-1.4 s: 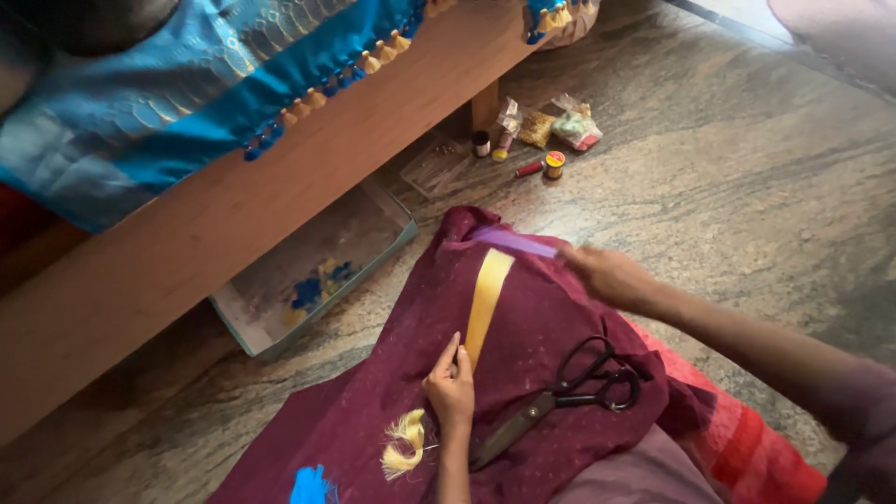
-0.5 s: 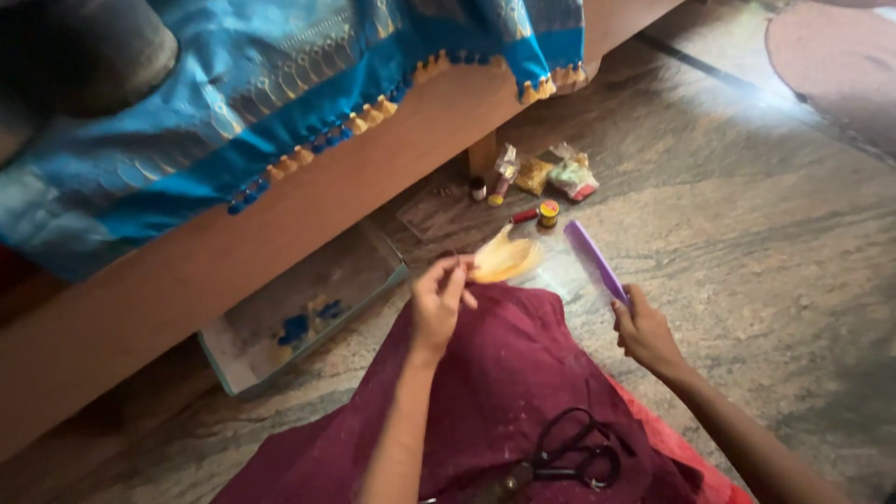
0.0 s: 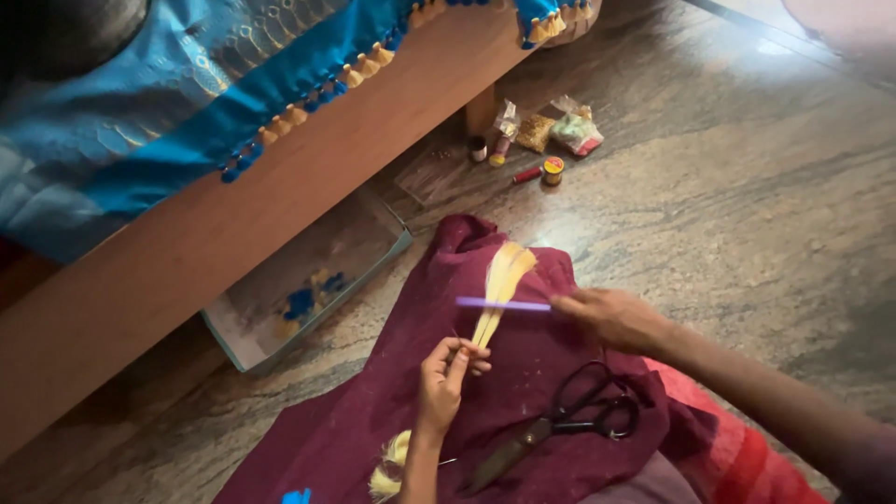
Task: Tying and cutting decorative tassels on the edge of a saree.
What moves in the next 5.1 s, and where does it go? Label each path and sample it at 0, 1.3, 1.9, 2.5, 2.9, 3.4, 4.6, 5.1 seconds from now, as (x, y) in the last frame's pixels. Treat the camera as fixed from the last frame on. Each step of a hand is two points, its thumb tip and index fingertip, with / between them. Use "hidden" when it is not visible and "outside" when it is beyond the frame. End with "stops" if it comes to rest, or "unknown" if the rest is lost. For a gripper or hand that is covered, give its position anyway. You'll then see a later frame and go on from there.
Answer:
purple plastic comb: (510, 305) (468, 303) (280, 323) stops
long golden-yellow silk thread bundle: (498, 291) (474, 324) (474, 329) (381, 273) (364, 262) (324, 245) (324, 234) (331, 251)
left hand: (465, 348)/(477, 351) (430, 373)/(431, 353) (404, 346)/(408, 334) (307, 226)/(286, 221) (252, 194)/(265, 204) (264, 200)/(274, 207) (267, 200)/(273, 207) (265, 193)/(278, 200)
right hand: (574, 325)/(550, 306) (579, 297)/(575, 282) (542, 364)/(532, 363) (335, 221)/(332, 226) (315, 223)/(314, 223) (296, 210)/(294, 209) (289, 201)/(290, 202) (291, 204)/(287, 204)

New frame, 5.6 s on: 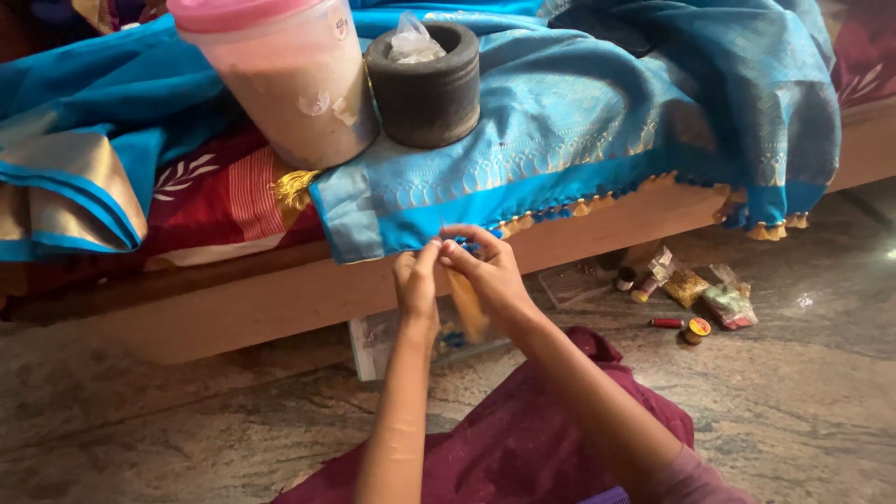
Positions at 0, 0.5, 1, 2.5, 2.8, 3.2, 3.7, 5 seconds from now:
long golden-yellow silk thread bundle: (466, 298) (469, 303) (483, 290) (464, 244) (472, 192) (469, 173) (492, 173) (465, 281)
left hand: (435, 241)/(445, 245) (439, 230)/(455, 259) (462, 245)/(463, 226) (452, 256)/(474, 245) (453, 256)/(477, 247) (455, 257)/(477, 249) (467, 259)/(456, 253) (454, 266)/(446, 272)
right hand: (448, 246)/(445, 223) (466, 241)/(462, 249) (474, 222)/(473, 218) (478, 142)/(480, 139) (496, 71)/(495, 69) (508, 44)/(505, 49) (553, 49)/(549, 44) (452, 253)/(456, 265)

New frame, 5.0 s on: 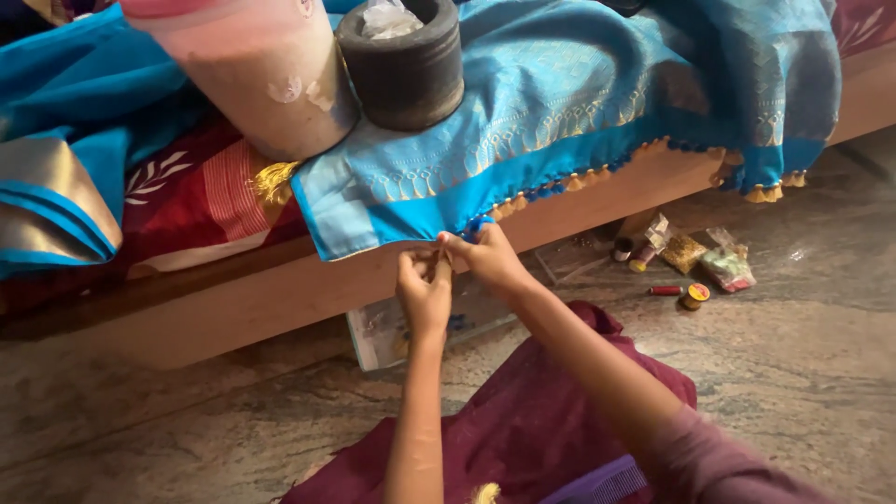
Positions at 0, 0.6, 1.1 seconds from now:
long golden-yellow silk thread bundle: (454, 263) (468, 289) (450, 271)
right hand: (439, 236)/(444, 248) (446, 256)/(442, 257) (435, 235)/(439, 249)

